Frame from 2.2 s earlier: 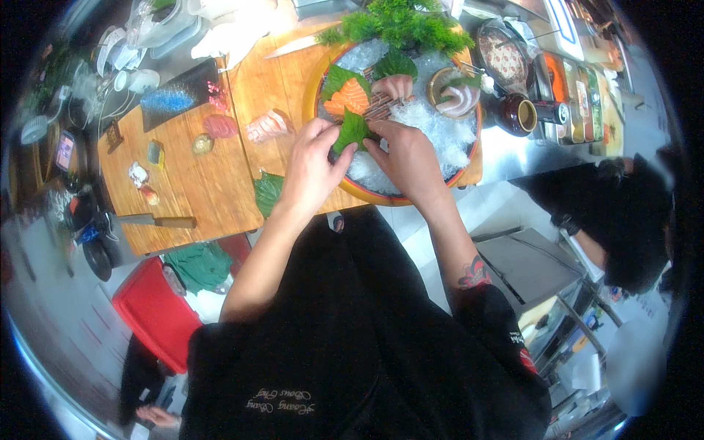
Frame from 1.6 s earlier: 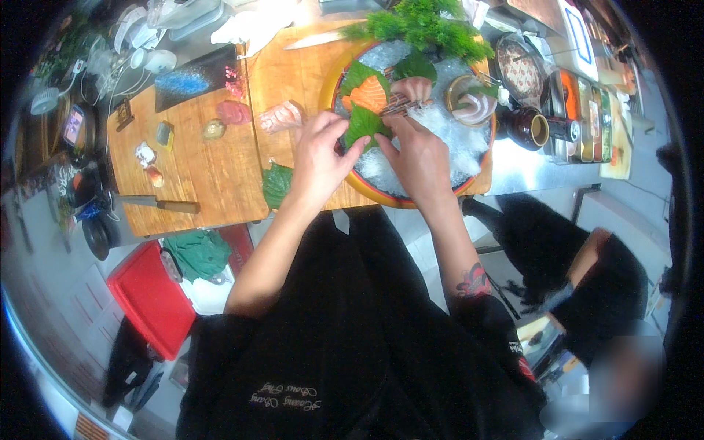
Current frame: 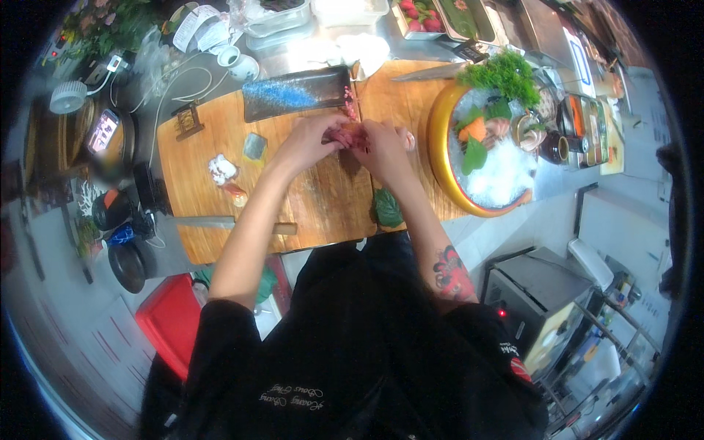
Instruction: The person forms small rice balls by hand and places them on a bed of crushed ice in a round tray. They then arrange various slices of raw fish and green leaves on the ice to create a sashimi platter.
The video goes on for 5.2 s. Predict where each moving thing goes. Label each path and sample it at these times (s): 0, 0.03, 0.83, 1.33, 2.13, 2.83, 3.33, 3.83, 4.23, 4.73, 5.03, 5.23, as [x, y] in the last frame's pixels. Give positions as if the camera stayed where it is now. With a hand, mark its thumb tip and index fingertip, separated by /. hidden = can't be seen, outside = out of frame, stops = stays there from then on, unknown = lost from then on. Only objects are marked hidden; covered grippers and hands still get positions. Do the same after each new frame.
red tuna slices: [345, 135] [346, 138] [339, 198] [340, 197] [475, 164] stops
green shiso leaf: [387, 208] [387, 208] [387, 208] [387, 208] [387, 208] [387, 208] [387, 208] [387, 208] [387, 208] [386, 205] [384, 213] [368, 214]
left hand: [343, 143]/[342, 129] [345, 145]/[345, 129] [343, 205]/[337, 191] [345, 199]/[336, 188] [460, 172]/[460, 156] [460, 175]/[449, 135] [454, 169]/[444, 141] [460, 170]/[448, 144] [462, 172]/[453, 142] [375, 222]/[362, 207] [375, 221]/[358, 196] [361, 227]/[352, 204]
right hand: [354, 149]/[361, 135] [354, 152]/[361, 137] [343, 208]/[348, 181] [342, 205]/[349, 181] [466, 173]/[474, 148] [475, 172]/[480, 159] [470, 170]/[475, 160] [474, 172]/[478, 160] [479, 169]/[483, 155] [395, 211]/[406, 206] [398, 224]/[401, 219] [394, 224]/[394, 220]

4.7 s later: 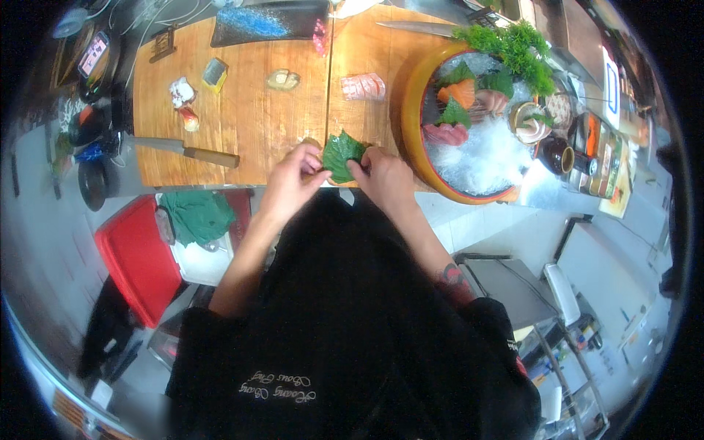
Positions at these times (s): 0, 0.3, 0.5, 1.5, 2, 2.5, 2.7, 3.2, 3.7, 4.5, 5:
green shiso leaf: [342, 156] [332, 163] [314, 160] [333, 164] [490, 140] [493, 115] [492, 113] [504, 117] stops
pale striped salmon slices: [372, 86] [372, 86] [372, 86] [372, 86] [372, 86] [372, 86] [372, 86] [372, 86] [370, 87] [373, 92] [371, 139]
left hand: [327, 174]/[316, 153] [326, 171]/[314, 141] [307, 174]/[305, 147] [324, 163]/[325, 137] [476, 142]/[474, 121] [479, 136]/[488, 130] [480, 139]/[488, 133] [490, 148]/[488, 146] [351, 103]/[367, 73] [368, 101]/[376, 88] [364, 150]/[372, 135]
right hand: [353, 167]/[367, 164] [346, 179]/[351, 175] [341, 178]/[344, 173] [342, 170]/[346, 166] [493, 150]/[494, 141] [493, 133]/[496, 124] [490, 139]/[498, 125] [447, 233]/[444, 225] [381, 106]/[386, 82] [376, 110]/[384, 93] [372, 156]/[377, 139]

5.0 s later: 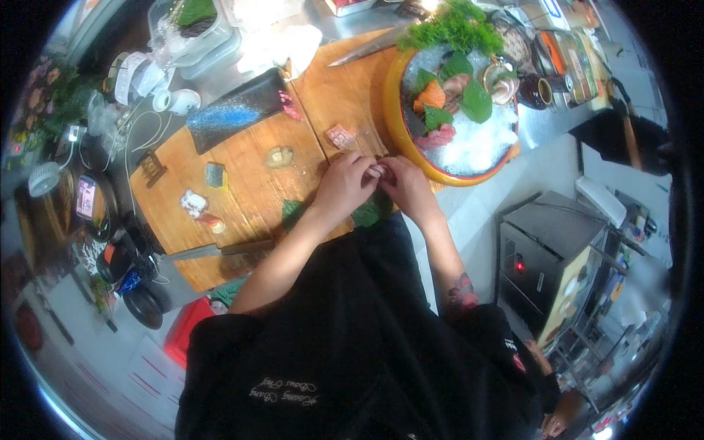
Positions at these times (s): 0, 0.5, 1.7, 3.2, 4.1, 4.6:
pale striped salmon slices: [376, 170] [373, 171] [474, 117] [474, 108] stops
left hand: [374, 181]/[374, 165] [373, 177]/[371, 163] [462, 126]/[461, 110] [463, 113]/[458, 90] [462, 113]/[459, 101] [464, 115]/[460, 102]
right hand: [384, 182]/[380, 165] [378, 182]/[378, 164] [474, 124]/[474, 115] [471, 117]/[474, 107] [472, 115]/[476, 99] [482, 116]/[482, 107]

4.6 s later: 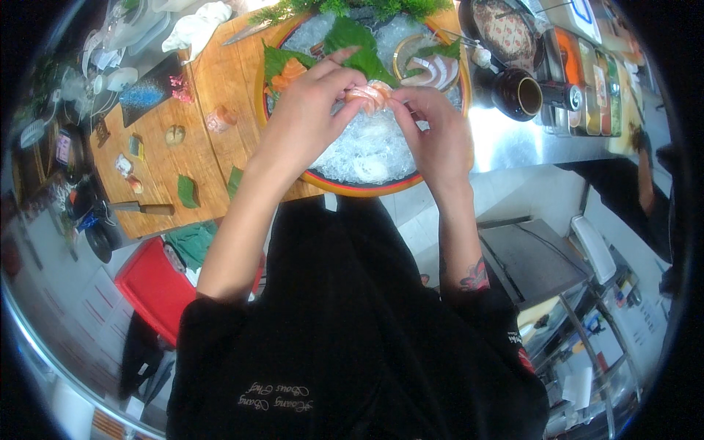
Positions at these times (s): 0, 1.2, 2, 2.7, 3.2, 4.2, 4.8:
green shiso leaf: [234, 181] [234, 181] [234, 181] [234, 181] [234, 181] [248, 187] [335, 180]
left hand: [360, 104]/[358, 86] [351, 103]/[343, 86] [352, 99]/[347, 92] [361, 110]/[353, 93] [385, 102]/[371, 87] [249, 205]/[236, 181] [317, 184]/[317, 173]
right hand: [395, 108]/[400, 96] [378, 97]/[384, 87] [380, 99]/[385, 89] [384, 102]/[387, 88] [441, 148]/[455, 149] [270, 185]/[272, 166] [377, 154]/[386, 130]

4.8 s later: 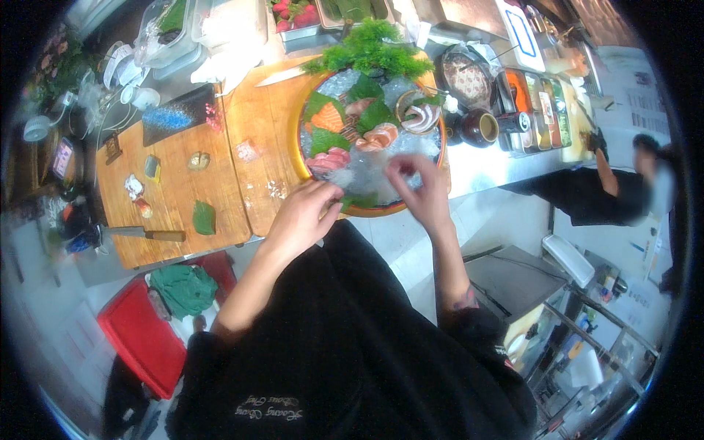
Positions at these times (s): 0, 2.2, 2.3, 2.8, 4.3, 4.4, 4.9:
green shiso leaf: [354, 200] [273, 198] [273, 198] [273, 198] [289, 226] [306, 217] [336, 180]
left hand: [335, 207]/[335, 198] [363, 141]/[359, 140] [363, 141]/[360, 140] [365, 143]/[359, 136] [285, 226]/[283, 204] [302, 220]/[302, 205] [327, 191]/[319, 181]
right hand: [383, 180]/[389, 162] [385, 167]/[385, 156] [385, 167]/[384, 156] [408, 166]/[412, 156] [306, 234]/[308, 222] [330, 229]/[328, 213] [350, 184]/[354, 176]

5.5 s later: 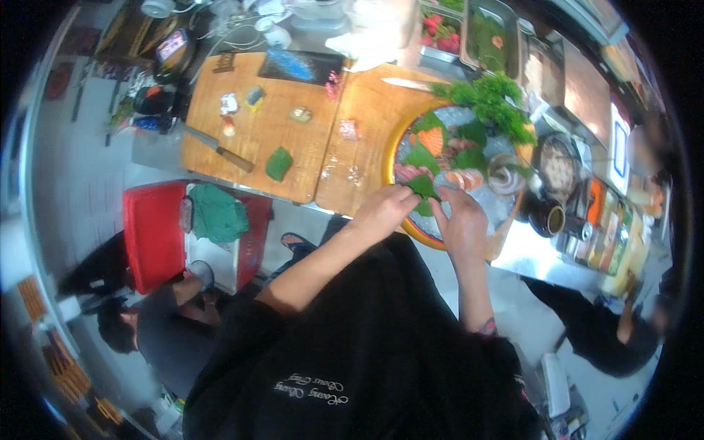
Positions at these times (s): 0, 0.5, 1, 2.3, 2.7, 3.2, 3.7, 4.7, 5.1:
small pale pink fish slices: [350, 130] [350, 130] [350, 130] [358, 132] [340, 134] [416, 204] [417, 200] [418, 206] [420, 206]
left hand: [407, 210]/[415, 202] [406, 206]/[401, 183] [412, 203]/[408, 185] [352, 141]/[359, 126] [342, 145]/[344, 133] [412, 214]/[415, 197] [417, 210]/[417, 192] [409, 219]/[410, 192] [262, 168]/[254, 153]
right hand: [434, 203]/[442, 195] [427, 206]/[442, 185] [427, 208]/[435, 195] [360, 145]/[365, 126] [348, 151]/[351, 142] [422, 218]/[429, 203] [422, 213]/[430, 202] [443, 252]/[454, 242] [431, 249]/[439, 238]

